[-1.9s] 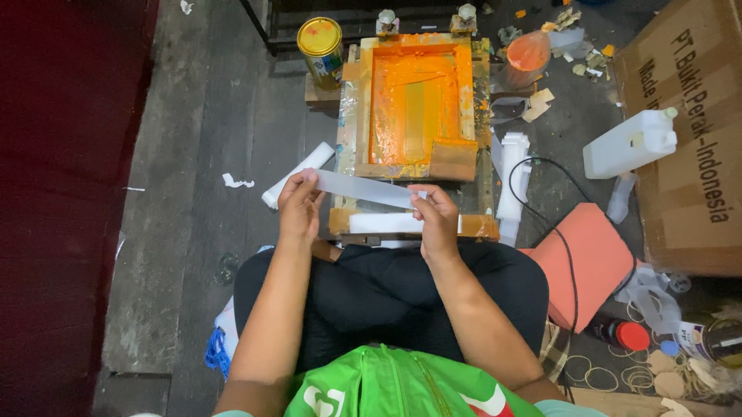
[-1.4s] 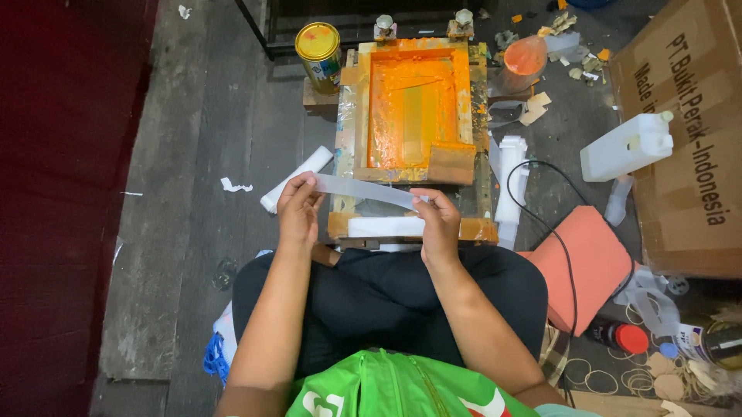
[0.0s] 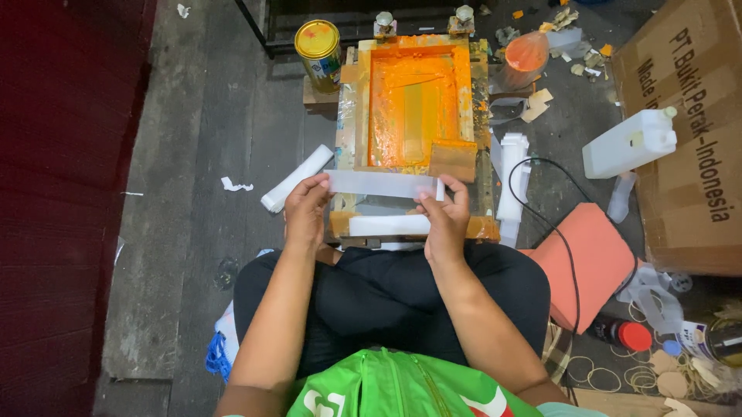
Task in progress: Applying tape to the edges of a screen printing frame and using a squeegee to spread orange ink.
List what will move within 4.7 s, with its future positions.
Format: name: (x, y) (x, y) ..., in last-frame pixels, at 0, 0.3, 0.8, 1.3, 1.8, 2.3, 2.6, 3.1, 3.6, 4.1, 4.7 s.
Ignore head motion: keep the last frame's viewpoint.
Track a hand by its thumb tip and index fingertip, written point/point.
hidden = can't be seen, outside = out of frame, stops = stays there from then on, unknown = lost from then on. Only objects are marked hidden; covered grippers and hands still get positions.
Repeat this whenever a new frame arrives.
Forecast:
translucent white strip: (383, 184) (392, 186) (431, 211) (439, 214) (431, 214) (423, 212) (417, 207) (393, 200) (377, 195) (371, 192) (361, 191)
left hand: (327, 186)/(326, 177) (334, 186)/(331, 178) (372, 206)/(370, 194) (382, 218)/(381, 207) (382, 214)/(376, 206) (371, 201)/(362, 196) (363, 194)/(353, 186) (341, 186)/(333, 178) (325, 183)/(318, 177) (320, 180)/(314, 174) (309, 179)/(303, 173)
right hand: (423, 195)/(442, 178) (420, 193)/(419, 185) (391, 207)/(395, 187) (390, 210)/(386, 197) (390, 209)/(387, 196) (397, 208)/(393, 193) (402, 204)/(399, 190) (406, 201)/(403, 193) stops

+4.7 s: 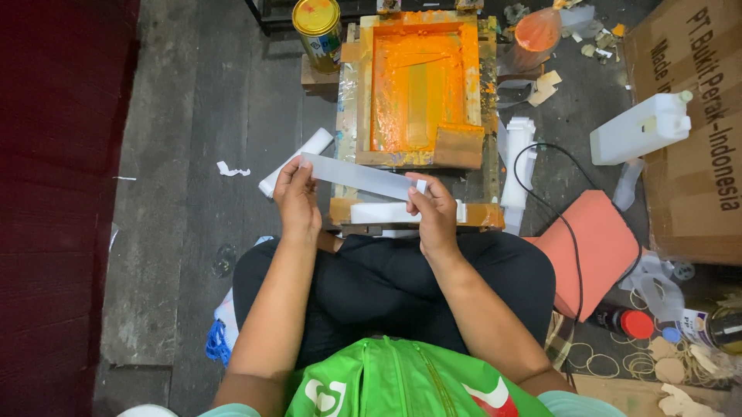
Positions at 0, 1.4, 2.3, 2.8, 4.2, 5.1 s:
translucent white strip: (363, 177) (341, 189) (351, 181) (355, 180) (361, 174) (389, 145)
left hand: (308, 164)/(302, 159) (388, 193)/(390, 179) (354, 172)/(353, 164) (317, 160)/(318, 153) (340, 166)/(345, 156) (376, 186)/(378, 172)
right hand: (411, 189)/(409, 175) (395, 199)/(390, 188) (404, 194)/(399, 186) (406, 193)/(402, 183) (411, 192)/(409, 183) (382, 208)/(383, 205)

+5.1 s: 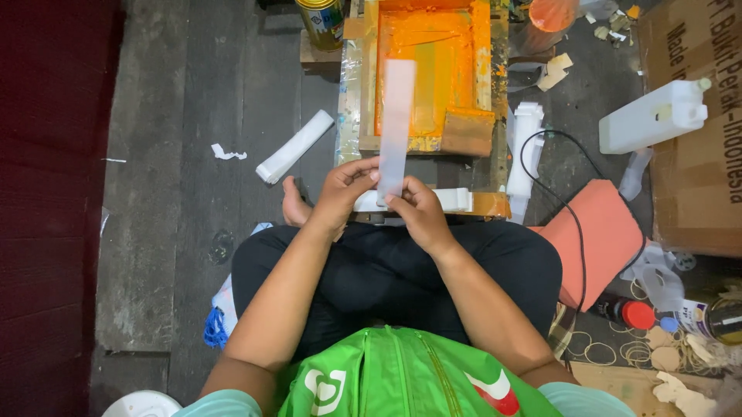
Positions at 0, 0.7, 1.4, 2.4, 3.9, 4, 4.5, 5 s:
translucent white strip: (395, 130) (397, 152) (375, 169) (395, 180) (416, 131) stops
orange-inked wooden screen printing frame: (425, 72) (425, 72) (425, 72) (427, 51) (426, 32) stops
left hand: (380, 174)/(383, 158) (384, 175)/(386, 161) (355, 181)/(362, 166) (372, 203)/(379, 189) (427, 184)/(420, 157) stops
right hand: (387, 196)/(387, 193) (394, 189)/(389, 185) (417, 173)/(435, 142) (446, 120)/(460, 97) (451, 91)/(468, 67) stops

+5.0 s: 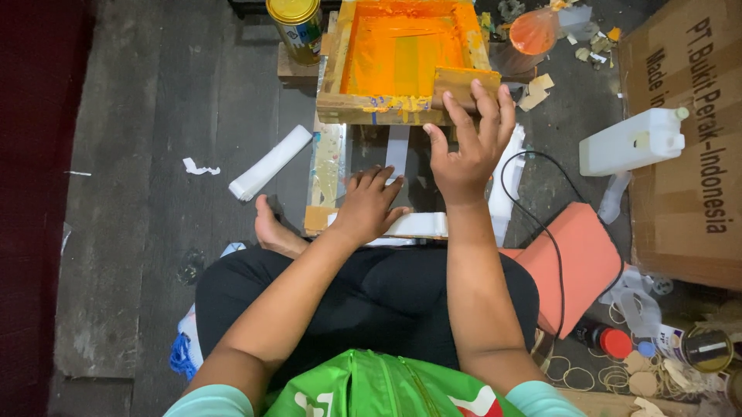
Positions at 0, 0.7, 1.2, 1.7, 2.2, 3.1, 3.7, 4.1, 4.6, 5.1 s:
translucent white strip: (397, 153) (392, 185) stops
orange-inked wooden screen printing frame: (405, 57) (405, 76) (402, 91) stops
wooden squeegee: (466, 89) (466, 89) (466, 89) (438, 137) (450, 117) (416, 109) (421, 130) (429, 106) (421, 127) (423, 125)
left hand: (407, 209)/(401, 181) (372, 164)/(348, 123) (373, 170)/(349, 135) (373, 182)/(351, 148) (361, 202)/(345, 174) (364, 152)/(351, 121) (357, 184)/(346, 155) (367, 162)/(353, 128) (366, 175)/(353, 137) (362, 180)/(347, 149)
right hand: (428, 119)/(444, 97) (423, 152)/(438, 112) (417, 179)/(419, 128) (418, 173)/(419, 127) (435, 160)/(432, 130) (412, 123)/(401, 101) (424, 153)/(413, 153) (432, 114)/(414, 100) (415, 142)/(407, 131) (425, 144)/(420, 147)

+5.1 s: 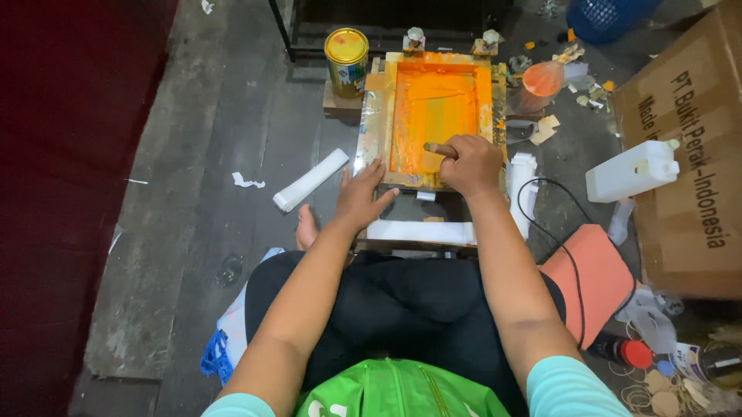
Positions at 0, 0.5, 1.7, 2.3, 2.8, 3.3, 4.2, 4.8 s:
wooden squeegee: (446, 152) (446, 126) (448, 127) (443, 166) (452, 145) (439, 139) (447, 143) (440, 161)
left hand: (399, 189)/(385, 164) (405, 162)/(392, 142) (401, 165)/(391, 147) (398, 198)/(385, 170) (397, 183)/(388, 163) (399, 168)/(390, 147) (398, 174)/(388, 155) (397, 188)/(387, 167)
right hand: (456, 160)/(452, 161) (452, 133)/(440, 118) (462, 135)/(445, 120) (448, 169)/(445, 172) (461, 155)/(448, 140) (441, 151)/(434, 131) (462, 154)/(448, 144) (448, 168)/(441, 163)

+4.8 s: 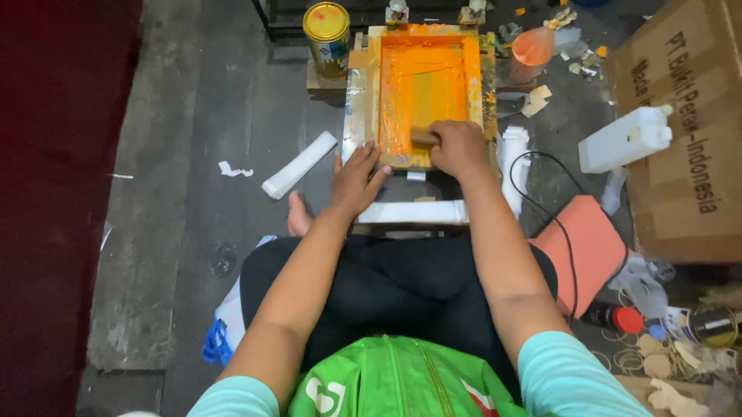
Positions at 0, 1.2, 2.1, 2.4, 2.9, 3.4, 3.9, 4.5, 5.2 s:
wooden squeegee: (432, 138) (435, 120) (437, 104) (435, 113) (443, 137) (434, 111) (433, 139) (437, 130) (430, 146)
left hand: (390, 168)/(379, 147) (389, 156)/(378, 134) (395, 148)/(384, 127) (393, 149)/(383, 127) (385, 171)/(374, 152) (389, 150)/(384, 128) (388, 156)/(378, 136) (387, 155)/(378, 139) (389, 153)/(379, 132)
right hand: (441, 144)/(433, 140) (441, 131)/(431, 116) (457, 109)/(438, 98) (444, 125)/(433, 110) (461, 142)/(447, 143) (444, 121)/(434, 107) (442, 144)/(430, 134) (455, 133)/(441, 132) (443, 150)/(427, 145)

